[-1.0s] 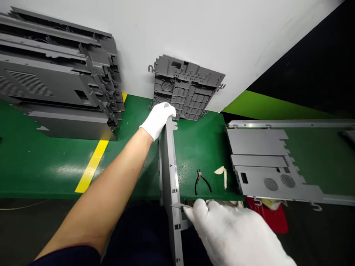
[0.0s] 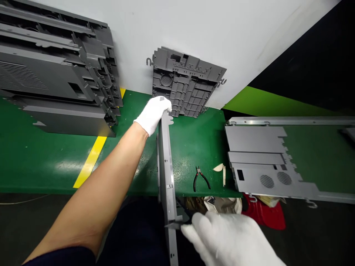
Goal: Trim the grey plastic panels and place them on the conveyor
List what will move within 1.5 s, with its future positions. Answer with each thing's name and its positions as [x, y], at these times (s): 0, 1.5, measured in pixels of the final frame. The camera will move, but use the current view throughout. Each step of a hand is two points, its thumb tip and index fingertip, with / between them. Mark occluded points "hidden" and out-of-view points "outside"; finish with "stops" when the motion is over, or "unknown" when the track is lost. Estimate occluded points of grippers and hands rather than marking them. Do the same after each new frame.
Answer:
grey plastic panel: [167, 185] [166, 174]
small trimming knife: [176, 225] [169, 109]
left hand: [171, 107]/[169, 110] [171, 92]/[167, 104]
right hand: [192, 217]/[206, 236] [169, 109]/[185, 117]

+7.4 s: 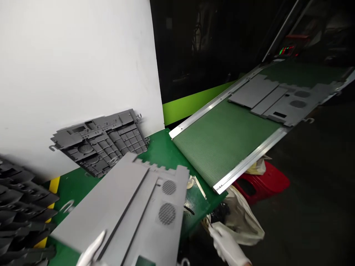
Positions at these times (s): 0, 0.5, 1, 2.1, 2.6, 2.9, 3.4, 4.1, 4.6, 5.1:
grey plastic panel: hidden [120, 248] [125, 242] [130, 236] [128, 234] [131, 229] [127, 228] [140, 213] [141, 225] hidden
small trimming knife: [210, 224] [184, 186] stops
black and red cutting pliers: [188, 210] [175, 211] [198, 225] [184, 237] [183, 235] [182, 234] [184, 234] [197, 236] [157, 188] [156, 186]
right hand: [204, 226]/[207, 232] [175, 220]/[181, 206] [203, 238]/[200, 235] [190, 246]/[190, 243] [193, 243]/[191, 242] [193, 243]/[190, 241] [194, 240]/[191, 241] [195, 233]/[198, 245] [156, 189]/[161, 195] [155, 187]/[160, 195]

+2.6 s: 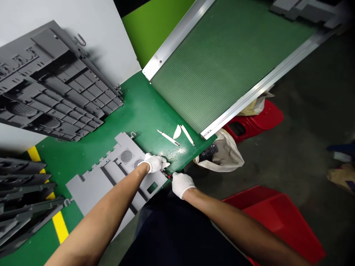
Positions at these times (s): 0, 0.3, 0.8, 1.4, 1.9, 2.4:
grey plastic panel: [114, 186] [113, 183] [110, 183] [118, 170] [121, 179] hidden
black and red cutting pliers: [169, 177] [167, 176] [168, 176] [180, 176] [136, 144] [136, 143]
left hand: [170, 164]/[162, 169] [167, 166]/[162, 170] [171, 166]/[161, 167] [181, 133]/[180, 133] [135, 127]/[134, 136] unknown
right hand: [176, 181]/[175, 180] [176, 181]/[174, 180] [177, 180]/[175, 180] [177, 176]/[180, 183] [134, 146]/[142, 150] [133, 144]/[142, 150]

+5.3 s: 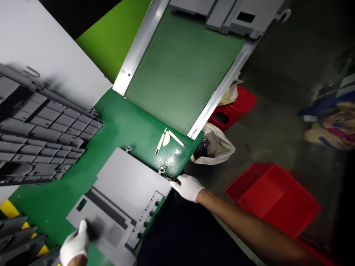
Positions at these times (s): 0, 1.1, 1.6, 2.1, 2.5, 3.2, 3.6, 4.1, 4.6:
grey plastic panel: hidden [120, 205] [119, 204] [115, 202] [118, 201] [124, 201] [126, 201] stops
black and red cutting pliers: [173, 180] [168, 175] [168, 177] [167, 175] [167, 179] [167, 173] [134, 156] stops
right hand: [172, 182]/[179, 185] [165, 179]/[174, 179] [163, 179]/[173, 180] [164, 177]/[172, 180] [163, 180]/[172, 181] [165, 173]/[169, 179] [130, 160]/[141, 163] stops

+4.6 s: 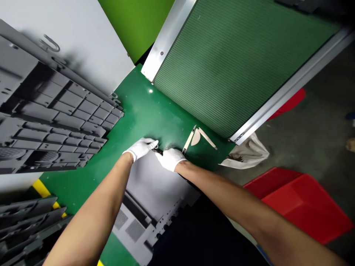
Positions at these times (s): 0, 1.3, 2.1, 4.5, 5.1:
grey plastic panel: [153, 198] [151, 204] [148, 203] outside outside
small trimming knife: [189, 140] [189, 140] [189, 140] [169, 163] outside
black and red cutting pliers: [159, 151] [161, 155] [160, 153] [180, 189] [180, 189]
left hand: [159, 142]/[156, 148] [169, 145]/[161, 148] [151, 147]/[150, 152] outside outside
right hand: [155, 155]/[165, 160] [159, 157]/[166, 162] [160, 156]/[168, 160] [158, 164]/[164, 170] outside

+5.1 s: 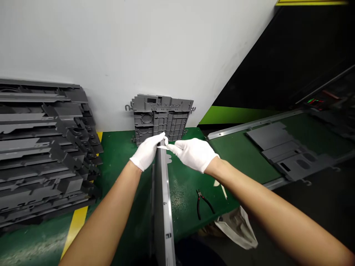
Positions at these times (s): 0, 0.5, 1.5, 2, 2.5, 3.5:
grey plastic panel: [163, 203] [166, 209] [168, 209] [171, 220] stops
small trimming knife: [166, 148] [168, 150] [186, 173] [184, 242] [184, 246] outside
left hand: [165, 134]/[167, 143] [168, 135]/[169, 145] [175, 146]/[172, 144] [173, 140]/[168, 145] stops
right hand: [166, 145]/[180, 157] [169, 149]/[183, 155] [195, 174]/[202, 189] [196, 244]/[214, 258] [197, 248]/[213, 261] outside

